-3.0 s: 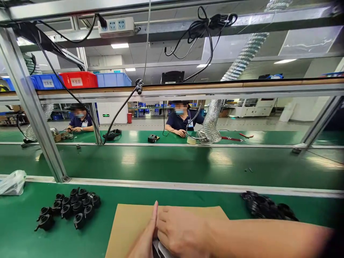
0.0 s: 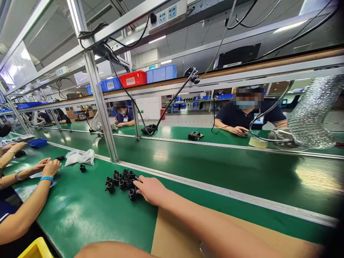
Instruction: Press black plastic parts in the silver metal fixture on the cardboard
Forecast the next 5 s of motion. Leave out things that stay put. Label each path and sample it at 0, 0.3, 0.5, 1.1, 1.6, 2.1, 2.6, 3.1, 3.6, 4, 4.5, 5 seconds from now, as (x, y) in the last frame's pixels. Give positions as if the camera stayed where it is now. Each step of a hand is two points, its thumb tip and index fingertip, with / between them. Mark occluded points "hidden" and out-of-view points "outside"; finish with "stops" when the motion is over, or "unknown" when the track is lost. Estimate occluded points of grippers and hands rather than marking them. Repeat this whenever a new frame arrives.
silver slotted fixture base: hidden hidden outside (225, 248) (224, 245) (223, 244) (222, 243) (222, 242) (222, 246) (223, 246) (224, 250) (211, 241)
small silver press block: hidden hidden outside outside outside hidden hidden hidden hidden (257, 249) (248, 232) (231, 242)
black plastic part: (137, 183) (159, 191) (206, 204) (229, 229) (223, 235) (220, 226) (220, 226) (220, 228) (221, 230) (224, 242) (224, 242) hidden
left hand: (126, 216)/(139, 195) outside outside/(236, 254) (222, 248)/(209, 215) (220, 242)/(209, 215) (218, 236)/(208, 213) (219, 238)/(207, 214) (220, 238)/(209, 214) (220, 240)/(205, 213) (218, 250)/(206, 211) (217, 255)/(208, 212) outside/(209, 210)
right hand: (138, 192)/(136, 188) (161, 184)/(164, 189) (208, 192)/(216, 206) (225, 218)/(232, 226) (219, 223)/(225, 228) (225, 239)/(212, 220) (223, 234)/(212, 225) (228, 240)/(214, 224) (228, 242)/(214, 230) outside/(224, 221) outside/(241, 230) outside/(213, 231)

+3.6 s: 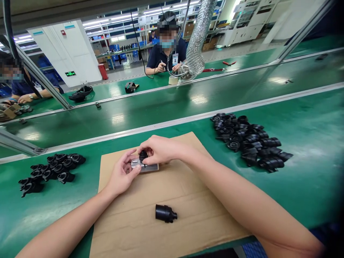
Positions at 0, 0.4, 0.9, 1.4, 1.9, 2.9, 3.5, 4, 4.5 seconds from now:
silver slotted fixture base: (145, 166) (147, 164) (148, 166) (140, 166) (146, 167) (141, 167) (141, 168) (149, 171) (154, 172)
small silver press block: hidden (163, 154) (156, 148) (146, 162) (147, 161) (144, 162) (144, 164) (146, 168) (139, 169)
left hand: (141, 164)/(136, 150) (143, 170)/(136, 149) (143, 172)/(137, 148) (145, 174)/(138, 147) (145, 175)/(139, 148) (151, 178)/(135, 146) (148, 177)/(132, 146) (150, 177)/(135, 146) (146, 178)/(134, 145)
right hand: (147, 161)/(139, 159) (165, 169)/(148, 148) (159, 163)/(154, 148) (153, 169)/(136, 161) (162, 169)/(138, 162) (141, 171)/(149, 165) (146, 177)/(155, 166) (154, 175)/(145, 164) (149, 167)/(146, 164)

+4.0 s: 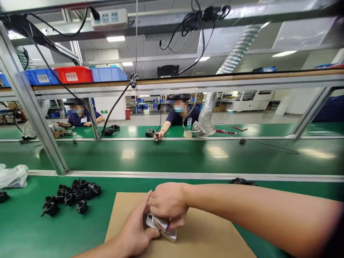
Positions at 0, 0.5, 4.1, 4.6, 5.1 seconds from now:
silver slotted fixture base: (161, 228) (166, 231) (158, 216) stops
small silver press block: (160, 221) (153, 219) (178, 211) (180, 211) (182, 210)
black plastic part: hidden hidden hidden (94, 192) (112, 187)
right hand: (166, 235)/(158, 216) (163, 221)/(160, 216) (176, 221)/(168, 213) (106, 192)/(99, 189) (116, 180)/(116, 183)

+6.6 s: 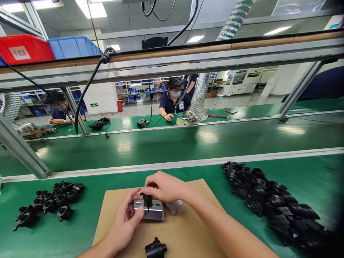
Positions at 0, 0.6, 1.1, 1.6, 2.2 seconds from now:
small silver press block: (174, 206) (174, 206) (169, 198) (169, 190) (146, 204)
left hand: (142, 206)/(140, 189) (142, 204)/(139, 190) (144, 212)/(140, 192) (144, 218)/(142, 192) (147, 216)/(140, 189)
right hand: (145, 191)/(147, 194) (150, 204)/(143, 196) (169, 215)/(168, 194) (179, 203)/(167, 185) (151, 219)/(148, 199)

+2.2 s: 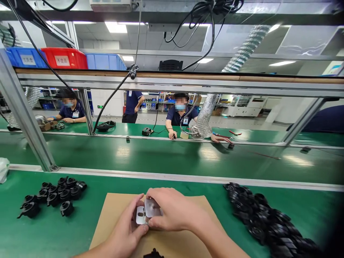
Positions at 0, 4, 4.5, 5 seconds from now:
small silver press block: (153, 209) hidden (140, 218) hidden

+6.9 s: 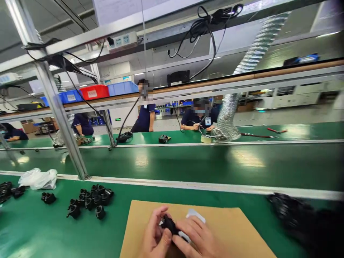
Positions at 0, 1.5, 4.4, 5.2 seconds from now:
silver slotted fixture base: (176, 234) (175, 236) (178, 254) (184, 252)
black plastic part: (169, 226) (203, 192) hidden hidden
left hand: (166, 233)/(165, 209) (173, 234)/(170, 215) outside/(186, 238) unknown

